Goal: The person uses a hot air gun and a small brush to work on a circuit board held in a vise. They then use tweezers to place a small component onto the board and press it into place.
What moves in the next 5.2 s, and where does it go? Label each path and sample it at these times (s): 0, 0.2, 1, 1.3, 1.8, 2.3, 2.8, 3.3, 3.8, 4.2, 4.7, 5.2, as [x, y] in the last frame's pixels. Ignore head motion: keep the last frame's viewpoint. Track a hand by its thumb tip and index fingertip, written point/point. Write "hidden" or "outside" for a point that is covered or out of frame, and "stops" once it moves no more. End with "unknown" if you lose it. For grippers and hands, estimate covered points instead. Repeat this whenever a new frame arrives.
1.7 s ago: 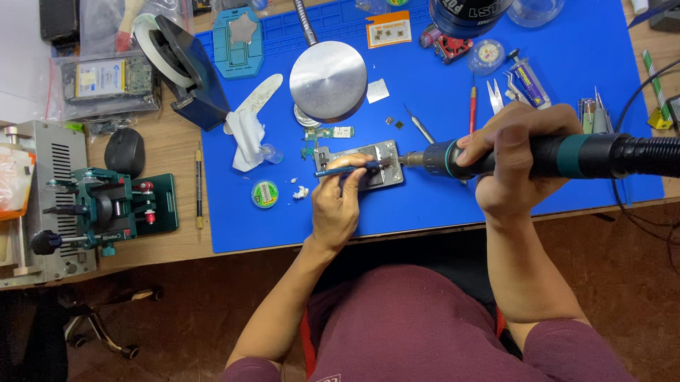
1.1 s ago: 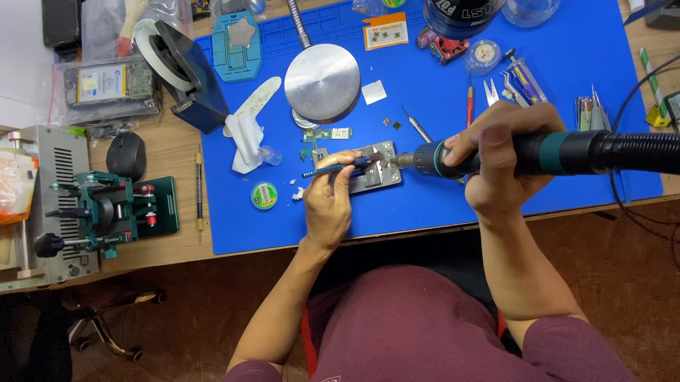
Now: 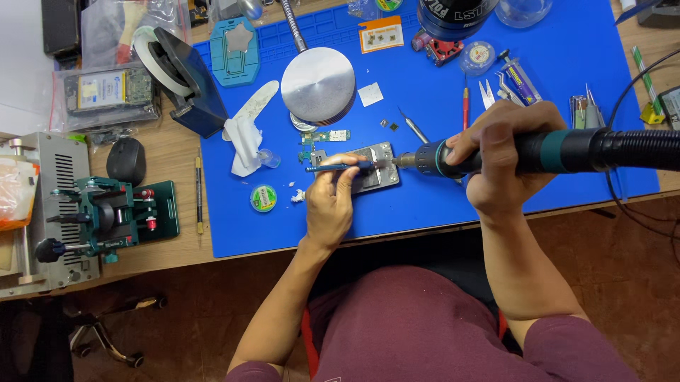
black and teal hot air gun: [512, 154] [513, 154] [510, 155] [510, 155] [495, 156] [500, 157] [499, 157] [499, 159] [502, 160] [504, 160] [506, 162] [562, 157]
small blue-handled brush: [344, 167] [343, 165] [334, 159] [341, 160] [343, 153] [349, 156] [347, 155] [345, 150] [347, 151] [346, 154] [341, 154] [331, 155]
left hand: [352, 168]/[357, 162] [351, 167]/[357, 161] [345, 164]/[348, 154] [350, 165]/[354, 152] [349, 158]/[350, 138] [357, 164]/[359, 141] [356, 163]/[360, 139] [350, 160]/[354, 137] [353, 159]/[357, 146] [351, 161]/[356, 150] [350, 161]/[354, 151] [340, 160]/[341, 150]
right hand: [495, 118]/[499, 126] [498, 119]/[498, 128] [494, 121]/[495, 130] [491, 122]/[490, 133] [475, 122]/[478, 133] [478, 122]/[481, 133] [479, 124]/[480, 136] [481, 125]/[483, 135] [484, 124]/[484, 137] [488, 126]/[487, 136] [488, 128]/[488, 136] [621, 113]/[584, 130]

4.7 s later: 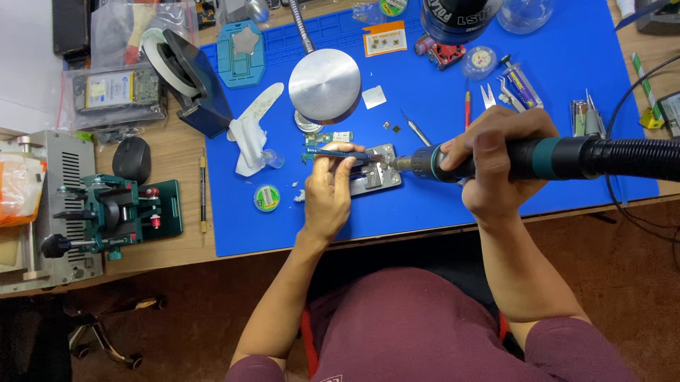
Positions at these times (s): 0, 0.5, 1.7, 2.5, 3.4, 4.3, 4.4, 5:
black and teal hot air gun: [506, 160] [560, 156] [500, 150] [514, 153] [518, 161] [474, 153] [469, 151] [557, 155]
small blue-handled brush: [343, 154] [333, 155] [345, 161] [346, 158] [346, 157] [320, 160] [321, 161] [342, 159]
left hand: [352, 161]/[356, 151] [342, 160]/[343, 150] [352, 165]/[353, 158] [354, 163]/[355, 157] [350, 162]/[352, 156] [336, 160]/[333, 149] [341, 160]/[339, 151] [353, 162]/[351, 157]
right hand: [489, 127]/[488, 136] [617, 113]/[581, 130] [485, 116]/[489, 126] [497, 118]/[498, 125] [503, 126]/[504, 134] [448, 118]/[449, 142] [448, 118]/[449, 140] [556, 113]/[553, 118]

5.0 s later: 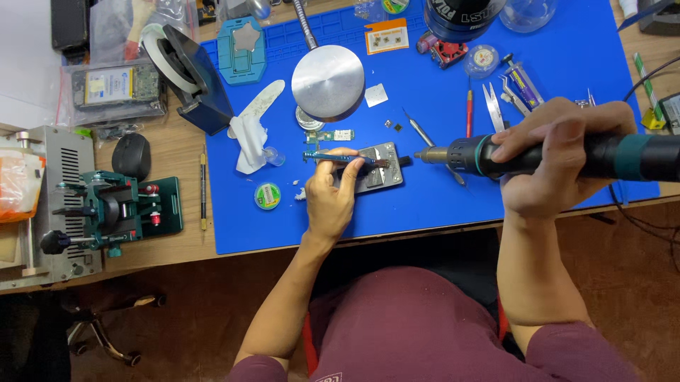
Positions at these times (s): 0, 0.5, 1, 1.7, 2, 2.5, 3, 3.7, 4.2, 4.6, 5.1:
black and teal hot air gun: [563, 156] [568, 166] [569, 175] [510, 164] [510, 162] [507, 162] [503, 162] [512, 163] [508, 165] [501, 161] [511, 162]
right hand: [563, 113]/[560, 118] [570, 123]/[565, 132] [568, 136]/[558, 147] [497, 129]/[495, 139] [494, 127]/[495, 137] [492, 127]/[491, 138] [486, 127]/[484, 140] [498, 126]/[498, 137] [491, 129]/[491, 140] [484, 127]/[481, 140] [496, 127]/[493, 139]

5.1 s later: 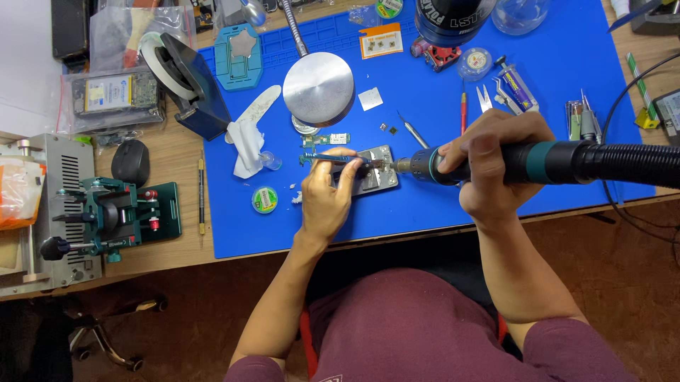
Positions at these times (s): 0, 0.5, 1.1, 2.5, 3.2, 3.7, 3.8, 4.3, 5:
black and teal hot air gun: [499, 163] [492, 163] [494, 165] [486, 169] [490, 166] [483, 163] [483, 162] [490, 164] [501, 172]
small blue-handled brush: [343, 158] [345, 157] [349, 158] [347, 166] [346, 159] [343, 161] [338, 158] [337, 163] [311, 163]
left hand: [356, 162]/[355, 156] [358, 163]/[358, 158] [361, 163]/[362, 159] [360, 170]/[359, 165] [358, 163]/[358, 159] [359, 164]/[357, 159] [354, 162]/[352, 157] [354, 167]/[352, 162] [328, 164]/[324, 156]
right hand: [484, 129]/[482, 141] [472, 129]/[474, 143] [477, 132]/[476, 146] [466, 136]/[467, 148] [470, 134]/[470, 147] [462, 130]/[459, 151] [464, 127]/[458, 150] [471, 132]/[464, 150] [481, 138]/[482, 147]

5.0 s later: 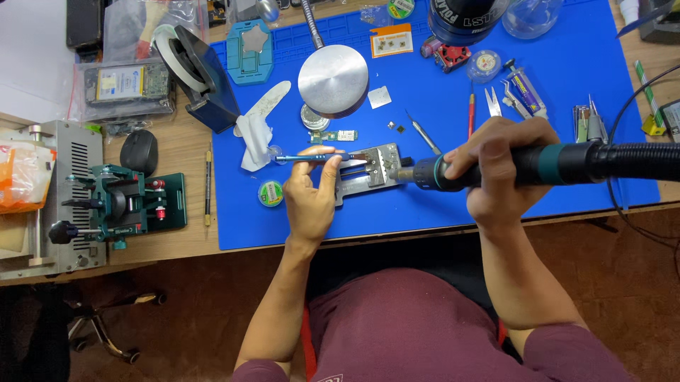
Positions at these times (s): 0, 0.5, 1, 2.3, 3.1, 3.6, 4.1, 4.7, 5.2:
black and teal hot air gun: [510, 168] [489, 146] [510, 154] hidden hidden hidden hidden hidden hidden
small blue-handled brush: [320, 157] [335, 158] [348, 155] [343, 178] [350, 172] [353, 174] [360, 175] [397, 152] [448, 105]
left hand: [337, 159]/[333, 151] [351, 162]/[349, 155] [360, 158]/[360, 153] [352, 176]/[349, 169] [349, 174]/[353, 165] [355, 175]/[356, 167] [364, 180]/[363, 166] [385, 169]/[396, 160] [380, 184]/[362, 142]
right hand: [492, 133]/[492, 144] [469, 112]/[477, 126] [495, 119]/[497, 130] unknown

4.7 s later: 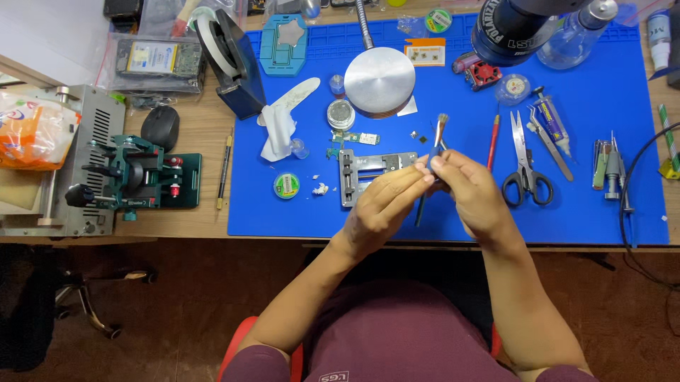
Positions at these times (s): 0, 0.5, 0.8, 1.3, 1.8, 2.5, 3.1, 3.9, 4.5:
small blue-handled brush: [430, 167] [482, 128] stops
slim metal precision knife: [461, 164] [461, 164] [457, 160] [477, 146] [470, 143] stops
small white cotton wad: [320, 189] [320, 189] [320, 189] [320, 189] [320, 190] [321, 191] [370, 177] [441, 159] [447, 163]
small clear plastic bottle: [299, 149] [299, 149] [299, 149] [299, 149] [299, 149] [299, 149] [294, 146] [281, 140] [349, 179]
crumpled white tissue: [277, 132] [277, 132] [277, 132] [277, 132] [277, 132] [277, 132] [277, 132] [291, 125] [275, 132]
left hand: [417, 182]/[432, 174] [404, 195]/[392, 151] [402, 196]/[391, 151] [400, 196]/[386, 154] [367, 178]/[359, 148] [268, 158]/[272, 154] [303, 149]/[291, 134] [296, 141]/[289, 127] [369, 180]/[363, 156]
right hand: [438, 159]/[426, 165] [481, 142]/[491, 133] [463, 173]/[470, 170] [485, 163]/[488, 159] [471, 157]/[468, 153] [317, 191]/[317, 186] [402, 143]/[398, 135] [447, 152]/[444, 152] [449, 153]/[448, 152]

